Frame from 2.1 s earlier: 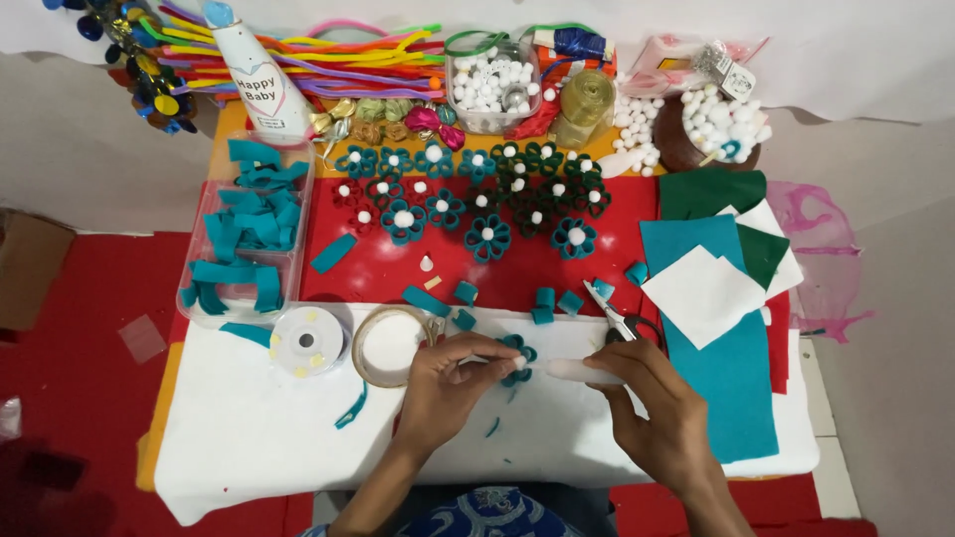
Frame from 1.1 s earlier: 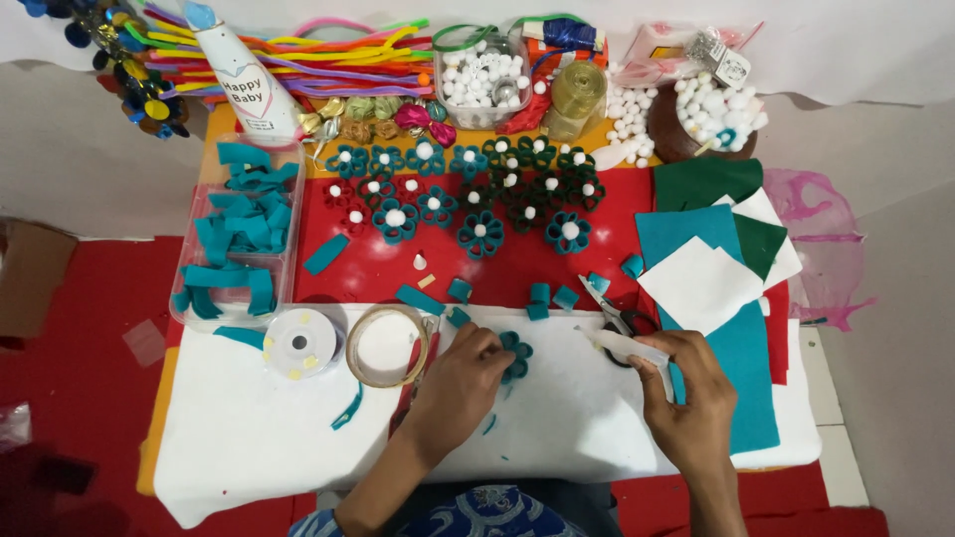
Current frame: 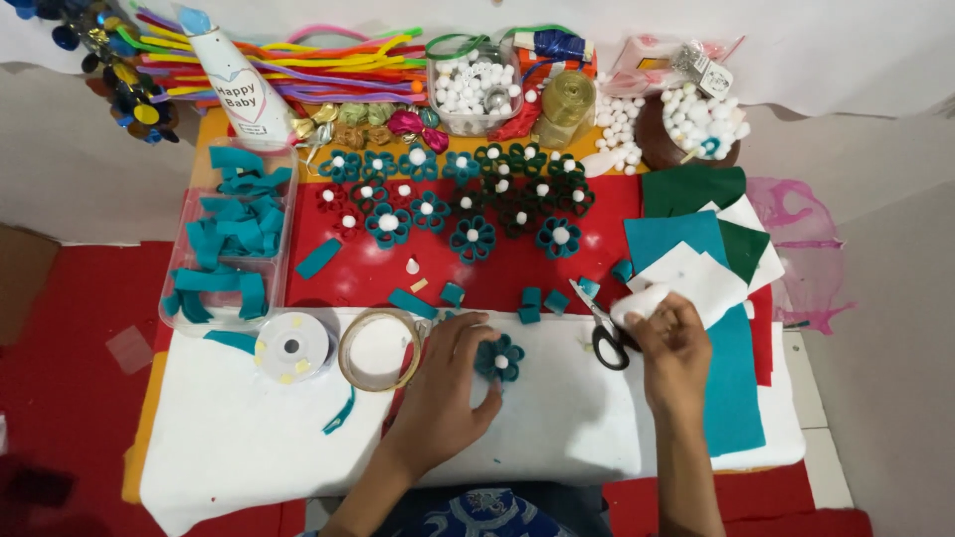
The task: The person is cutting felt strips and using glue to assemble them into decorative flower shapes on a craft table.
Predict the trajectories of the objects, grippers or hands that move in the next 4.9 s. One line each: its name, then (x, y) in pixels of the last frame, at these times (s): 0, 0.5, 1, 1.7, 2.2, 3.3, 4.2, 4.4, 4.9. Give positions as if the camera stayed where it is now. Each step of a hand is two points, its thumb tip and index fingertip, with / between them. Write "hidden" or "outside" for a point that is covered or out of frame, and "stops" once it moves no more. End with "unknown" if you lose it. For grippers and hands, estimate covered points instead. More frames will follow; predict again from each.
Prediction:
small white glue bottle: (639, 306) (612, 234) (603, 218) stops
teal felt flower: (500, 359) (501, 360) (501, 361) (498, 363) (502, 360) (628, 180) (619, 187) stops
white pom-pom: (501, 361) (501, 362) (501, 365) hidden hidden (637, 173) (622, 183) stops
left hand: (499, 382)/(497, 337) (517, 374)/(506, 332) (507, 393)/(504, 323) (508, 386)/(505, 321) (459, 389)/(443, 327) (458, 421)/(444, 349) (455, 414)/(445, 345) (451, 411)/(442, 351) (436, 400)/(435, 369)
right hand: (630, 315)/(650, 298) (600, 240)/(624, 241) (549, 347)/(548, 333) (508, 361)/(499, 354) (489, 402)/(481, 335) (613, 192)/(612, 174) (648, 195)/(637, 169) (696, 191)/(685, 192) (663, 284)/(672, 242)

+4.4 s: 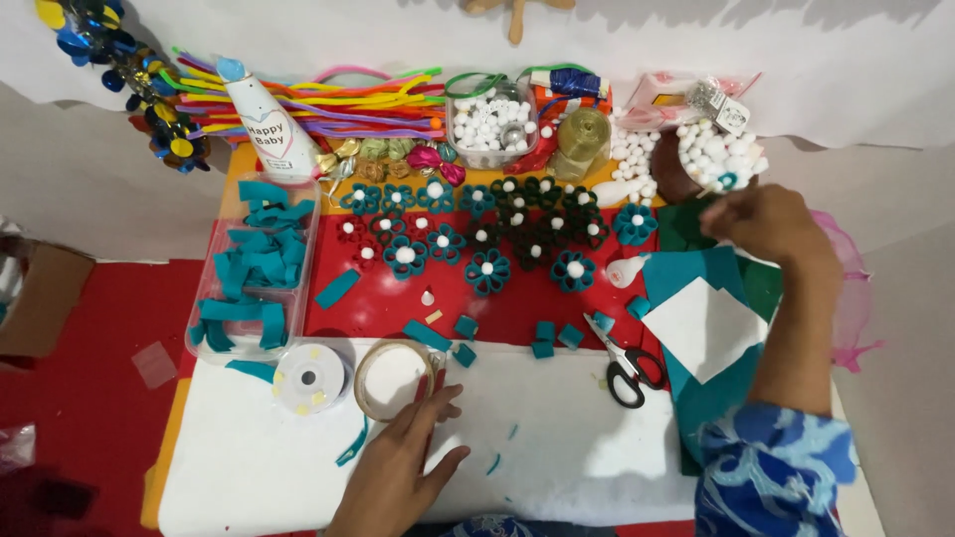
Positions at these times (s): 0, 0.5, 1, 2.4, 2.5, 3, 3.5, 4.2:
teal felt loop: (639, 307) (639, 307) (648, 308) (521, 423) (519, 421) (497, 408) stops
teal felt loop: (570, 336) (570, 336) (570, 336) (570, 336) (570, 336) (570, 336) (544, 428) (529, 409)
teal felt loop: (542, 349) (542, 349) (542, 349) (547, 374) (556, 385) (588, 421) (593, 425) (602, 432)
left hand: (464, 450)/(457, 388) (450, 439)/(449, 408) (454, 446)/(453, 414) (531, 436)/(529, 393) (521, 432)/(528, 402) (505, 423)/(502, 386) (495, 414)/(496, 401) (507, 419)/(506, 389)
right hand: (713, 229)/(702, 229) (680, 321)/(689, 278) (642, 314)/(641, 303) (549, 381)/(550, 361) (563, 387)/(555, 365) (571, 425)/(577, 402) (549, 433)/(553, 423) (530, 423)/(531, 399)

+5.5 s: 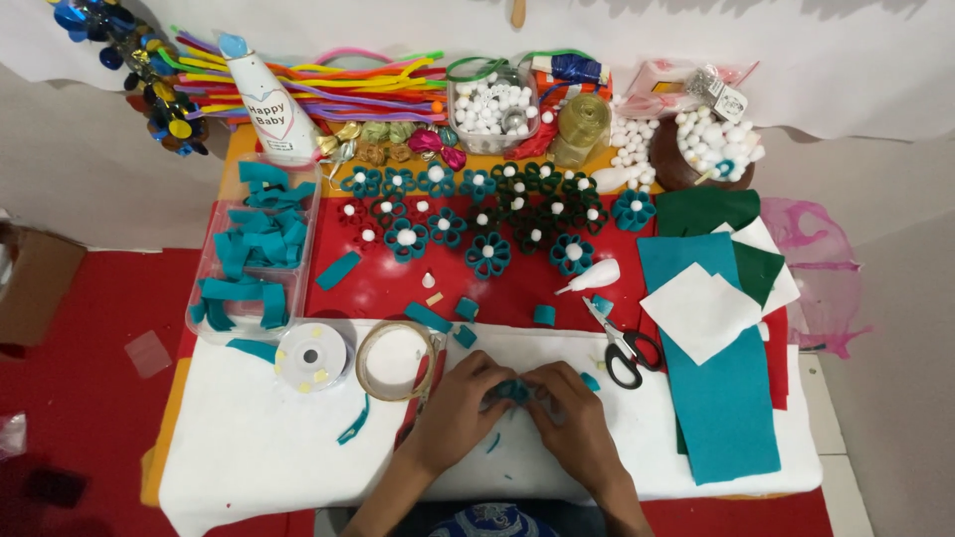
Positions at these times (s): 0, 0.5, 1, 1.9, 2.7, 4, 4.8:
small white glue bottle: (595, 276) (595, 276) (595, 276) (595, 276) (595, 276) (638, 344) (601, 374)
teal felt loop: (519, 391) (527, 378) (536, 364) (526, 402) (509, 390) (525, 408) (510, 414)
left hand: (513, 398)/(517, 376) (501, 394)/(502, 368) (526, 396)/(518, 346) (493, 404)/(506, 365) (499, 385)/(517, 371) (517, 415)/(515, 400) (499, 390)/(502, 379)
right hand: (526, 402)/(519, 379) (573, 346)/(572, 321) (546, 366)/(538, 352) (540, 400)/(535, 392) (523, 385)/(519, 381) (643, 353)/(642, 330) (598, 387)/(604, 370)

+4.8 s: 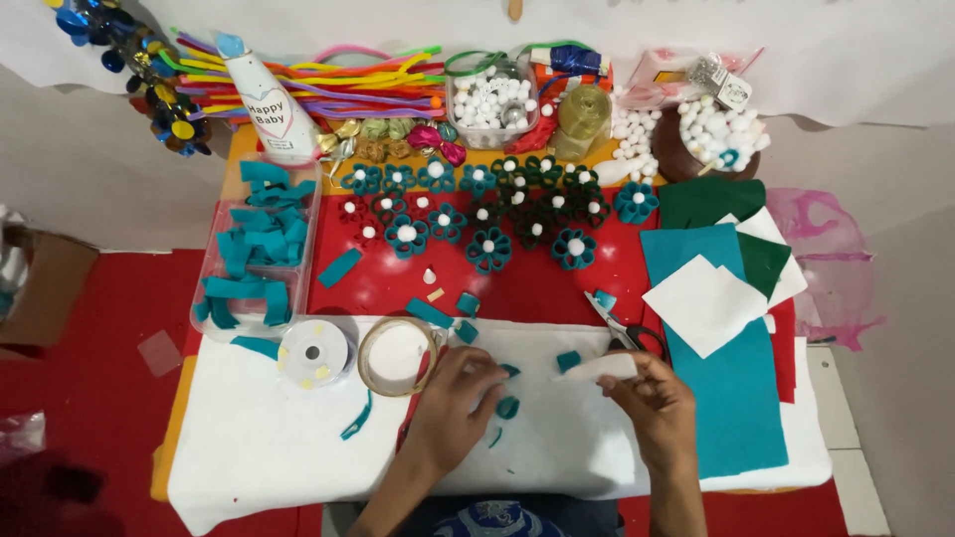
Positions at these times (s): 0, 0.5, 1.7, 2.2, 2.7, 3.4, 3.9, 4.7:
teal felt loop: (509, 371) (529, 377) (534, 385) stops
left hand: (501, 385)/(504, 374) (519, 383)/(521, 373) (524, 391)/(526, 378) stops
right hand: (602, 381)/(608, 364) (617, 364)/(621, 346) (600, 369)/(595, 354) (601, 366)/(596, 354) (605, 370)/(601, 357) (603, 373)/(604, 361) stops

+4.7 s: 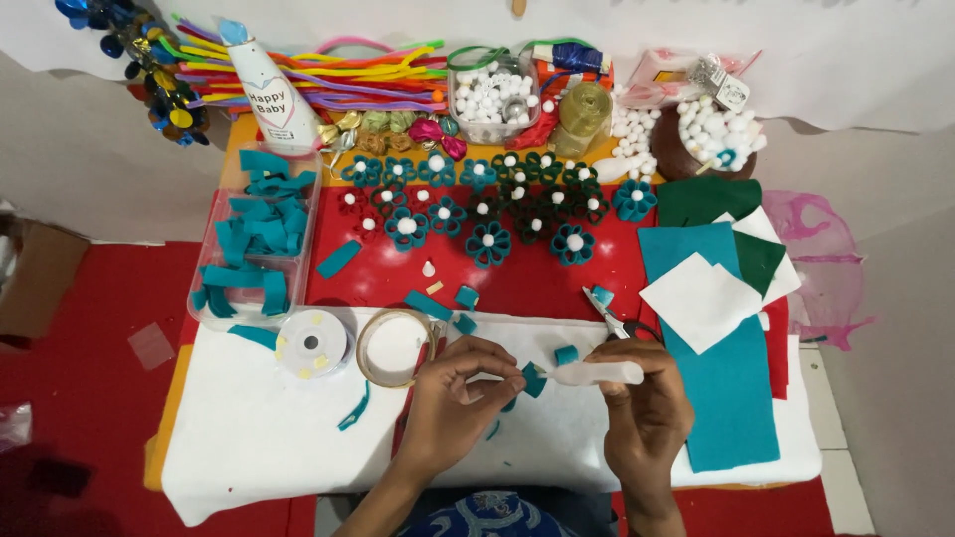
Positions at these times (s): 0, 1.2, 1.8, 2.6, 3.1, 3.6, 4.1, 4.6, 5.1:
small white glue bottle: (597, 373) (619, 350) (602, 354) (602, 359) (602, 362) (610, 362) (601, 367) (606, 351) (557, 362)
teal felt loop: (533, 380) (533, 375) (531, 362) (531, 361) (532, 362) (533, 365) (532, 366) (510, 357) hidden
left hand: (525, 386)/(526, 374) (525, 380)/(524, 371) (523, 371)/(520, 363) (528, 370)/(524, 359) (528, 371)/(525, 362) (530, 371)/(526, 360) (529, 374)/(526, 363) (507, 363)/(505, 362) (550, 386)/(541, 330)
right hand: (603, 372)/(605, 358) (631, 353)/(663, 309) (607, 361)/(616, 339) (607, 365)/(616, 346) (609, 363)/(614, 350) (618, 362)/(622, 348) (609, 369)/(613, 354) (619, 354)/(613, 341) (567, 376)/(559, 360)

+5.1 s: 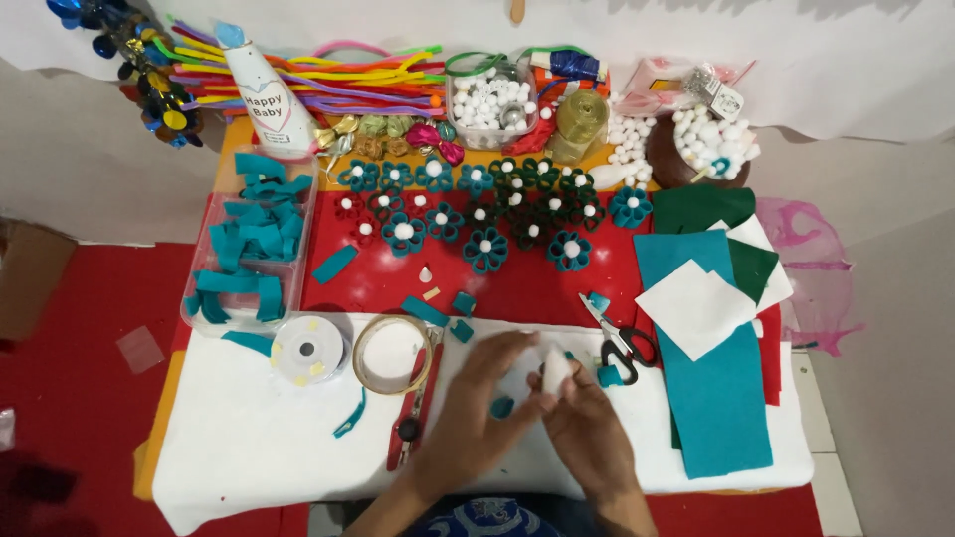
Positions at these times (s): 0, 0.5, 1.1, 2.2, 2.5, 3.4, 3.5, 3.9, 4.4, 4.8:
small white glue bottle: (555, 368) (509, 368) (513, 375) (523, 351) (520, 323) (528, 364) (526, 362) (539, 373) stops
black-handled scissors: (613, 334) (614, 335) (622, 348) (594, 396) (627, 375) (584, 360) (582, 360) (598, 358) (572, 364) (578, 382)
teal felt loop: (598, 303) (598, 303) (613, 313) (558, 371) (538, 334) stops
left hand: (551, 393)/(541, 336) (526, 372)/(536, 375) (534, 380)/(540, 384) (559, 373)/(565, 362) (553, 338)/(553, 308) (546, 366)/(537, 371) (544, 367)/(538, 361) (560, 381)/(554, 364) (539, 377)/(537, 360) (546, 383)/(549, 360)
right hand: (566, 382)/(558, 366) (618, 367)/(632, 343) (594, 383)/(651, 338) (583, 454)/(602, 376) (603, 428)/(644, 368) (563, 395)/(603, 365) (565, 392)/(606, 365) (602, 387)/(621, 385) (581, 401)/(595, 380) (548, 421)/(588, 402)

